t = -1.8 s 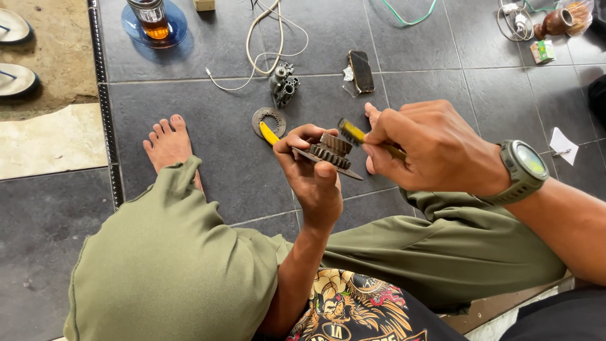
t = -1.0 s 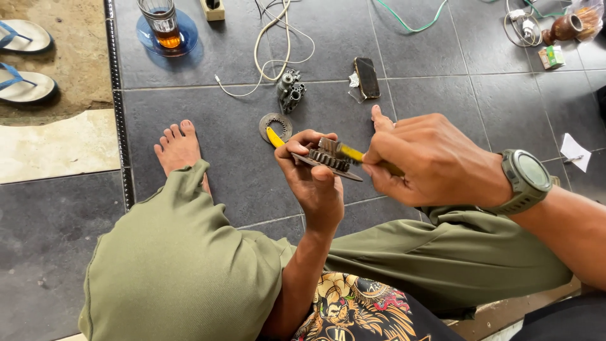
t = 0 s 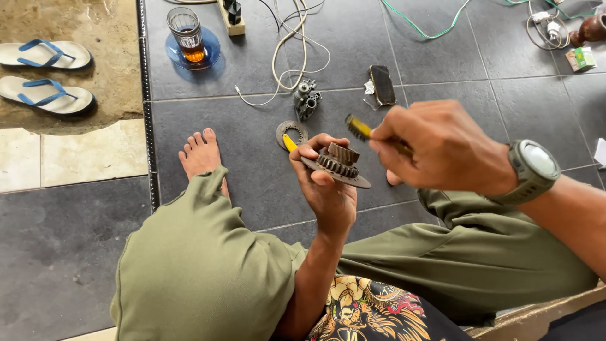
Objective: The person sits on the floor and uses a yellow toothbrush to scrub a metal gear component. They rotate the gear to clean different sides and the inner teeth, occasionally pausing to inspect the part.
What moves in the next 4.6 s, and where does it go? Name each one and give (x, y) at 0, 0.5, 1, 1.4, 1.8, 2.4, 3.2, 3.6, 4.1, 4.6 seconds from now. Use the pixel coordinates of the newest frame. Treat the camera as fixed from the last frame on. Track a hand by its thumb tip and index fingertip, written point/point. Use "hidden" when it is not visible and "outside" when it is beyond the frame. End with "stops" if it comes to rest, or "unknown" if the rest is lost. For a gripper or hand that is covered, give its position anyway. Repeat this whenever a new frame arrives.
metal gear with round flange: (337, 165) (336, 163) (335, 163) (334, 163) (337, 163) (297, 163) (318, 167) (330, 176) (324, 181) (312, 182)
yellow toothbrush: (390, 142) (386, 150) (386, 146) (384, 140) (384, 144) (407, 141) (366, 163) (367, 185) (359, 188) (350, 194)
left hand: (317, 179)/(316, 158) (310, 174)/(317, 151) (311, 175)/(318, 150) (313, 179)/(316, 149) (321, 180)/(319, 149) (267, 168)/(279, 146) (278, 149)/(298, 143) (291, 151)/(311, 160) (285, 162)/(302, 167) (274, 163)/(291, 169)
right hand: (374, 143)/(384, 141) (378, 155)/(376, 146) (378, 150)/(379, 143) (379, 145)/(382, 135) (380, 147)/(381, 140) (394, 147)/(394, 130) (364, 168)/(367, 158) (363, 188)/(366, 184) (356, 192)/(361, 189) (338, 193)/(347, 191)

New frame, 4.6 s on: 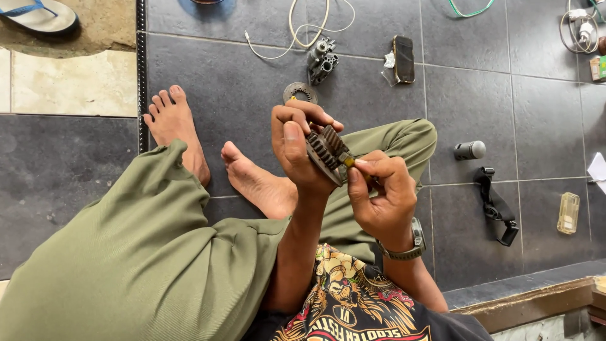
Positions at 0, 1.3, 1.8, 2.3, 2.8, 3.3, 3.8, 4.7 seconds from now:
metal gear with round flange: (328, 152) (333, 152) (333, 152) (334, 152) (330, 156) (328, 147) (338, 145) (329, 128)
yellow toothbrush: (364, 170) (365, 169) (367, 168) (368, 168) (377, 164) (370, 166) (371, 157) (372, 158)
left hand: (288, 123)/(305, 134) (306, 126)/(318, 135) (309, 126)/(319, 135) (309, 126)/(318, 136) (299, 124)/(319, 133) (287, 110)/(320, 115) (293, 111)/(336, 105) (287, 113)/(328, 84)
right hand: (352, 168)/(361, 167) (359, 169)/(365, 170) (362, 168)/(368, 169) (362, 167)/(369, 168) (381, 169)/(387, 166) (363, 169)/(377, 160) (343, 163)/(379, 152) (365, 162)/(370, 158)

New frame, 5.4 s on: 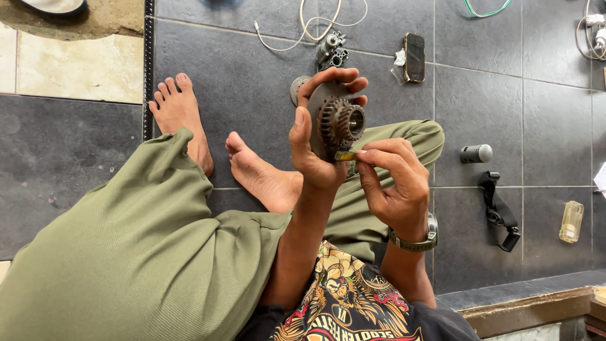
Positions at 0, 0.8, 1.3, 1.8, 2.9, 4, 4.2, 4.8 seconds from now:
metal gear with round flange: (337, 121) (346, 124) (345, 122) (344, 122) (349, 123) stops
left hand: (294, 111)/(330, 72) (306, 108)/(343, 74) (305, 109)/(341, 73) (308, 106)/(342, 73) (319, 105)/(348, 74) (322, 109)/(345, 77) (316, 108)/(339, 75) (318, 109)/(341, 80)

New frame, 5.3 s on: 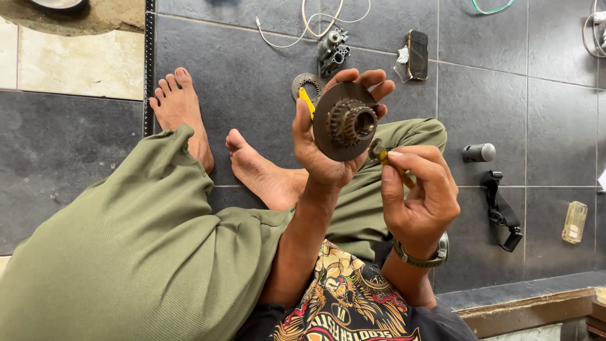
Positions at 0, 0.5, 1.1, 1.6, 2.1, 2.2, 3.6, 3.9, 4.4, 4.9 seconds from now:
metal gear with round flange: (347, 121) (348, 121) (340, 108) (334, 111) (336, 125) (337, 124) (345, 129) stops
yellow toothbrush: (394, 165) (410, 149) (430, 138) (503, 112) (477, 192) (475, 188) (428, 189) (422, 182) (408, 166) (411, 169)
left hand: (297, 104)/(353, 73) (310, 108)/(356, 69) (297, 97)/(339, 56) (292, 106)/(340, 56) (291, 128)/(345, 77) (292, 127)/(347, 76) (305, 136)/(350, 84) (307, 132)/(353, 84) (313, 128)/(350, 80) (310, 128)/(344, 78)
right hand: (387, 164)/(390, 154) (408, 157)/(417, 145) (434, 141)/(446, 140) (480, 126)/(525, 53) (452, 190)/(443, 159) (446, 183)/(451, 166) (423, 194)/(412, 184) (422, 186)/(411, 178) (400, 162)/(389, 158) (407, 170)/(396, 163)

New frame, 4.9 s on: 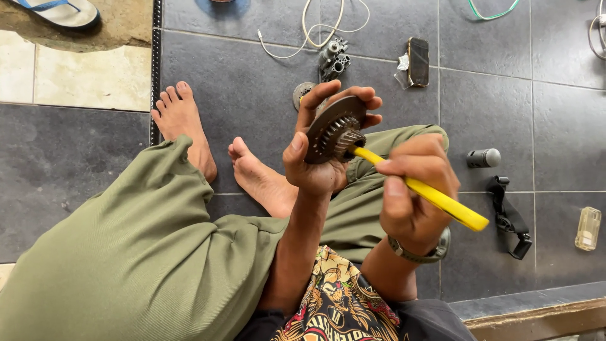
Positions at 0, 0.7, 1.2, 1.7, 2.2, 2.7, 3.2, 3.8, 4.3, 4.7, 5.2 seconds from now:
metal gear with round flange: (336, 132) (339, 132) (331, 126) (326, 123) (325, 122) (326, 120) (330, 120) (333, 122) stops
yellow toothbrush: (400, 174) (394, 170) (401, 176) (392, 163) (392, 159) (394, 162) (382, 156) (384, 160) (385, 164) (388, 166) (394, 161)
left hand: (302, 136)/(335, 87) (308, 135)/(337, 89) (299, 132)/(328, 86) (293, 127)/(322, 85) (289, 124)/(319, 73) (286, 117)/(321, 75) (291, 114)/(327, 77) (293, 113)/(335, 78) (296, 111)/(341, 77) stops
right hand: (396, 175)/(385, 169) (387, 167)/(376, 163) (401, 179)/(389, 169) (387, 162)/(405, 150) (385, 160)/(404, 154) (392, 166)/(402, 161) (381, 156)/(377, 149) (386, 158)/(377, 154) (392, 164)/(380, 158) (393, 165)/(381, 159) (394, 160)/(394, 162)

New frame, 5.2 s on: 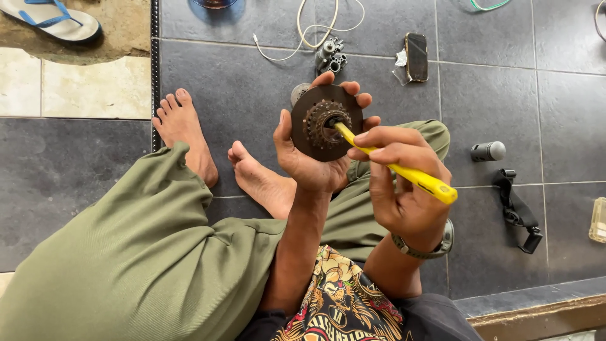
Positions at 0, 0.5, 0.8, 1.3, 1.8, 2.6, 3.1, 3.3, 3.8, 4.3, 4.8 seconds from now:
metal gear with round flange: (327, 123) (326, 123) (327, 124) (329, 124) (333, 122) (347, 128) stops
yellow toothbrush: (381, 158) (385, 162) (384, 165) (390, 166) (385, 155) (406, 155) (411, 161) (410, 170) (410, 177) (409, 167) (405, 162)
left hand: (285, 112)/(329, 77) (285, 112)/(329, 77) (285, 113)/(331, 80) (288, 112)/(334, 78) (292, 110)/(339, 79) (307, 115)/(349, 79) (302, 108)/(356, 76) stops
right hand: (381, 157)/(379, 159) (381, 156)/(380, 156) (380, 160)/(380, 160) (386, 161)/(385, 163) (380, 150)/(376, 147) (401, 151)/(400, 142) (406, 157)/(405, 153) (406, 167)/(407, 164) (405, 172)/(409, 171) (404, 163)/(406, 161) (400, 157)/(401, 152)

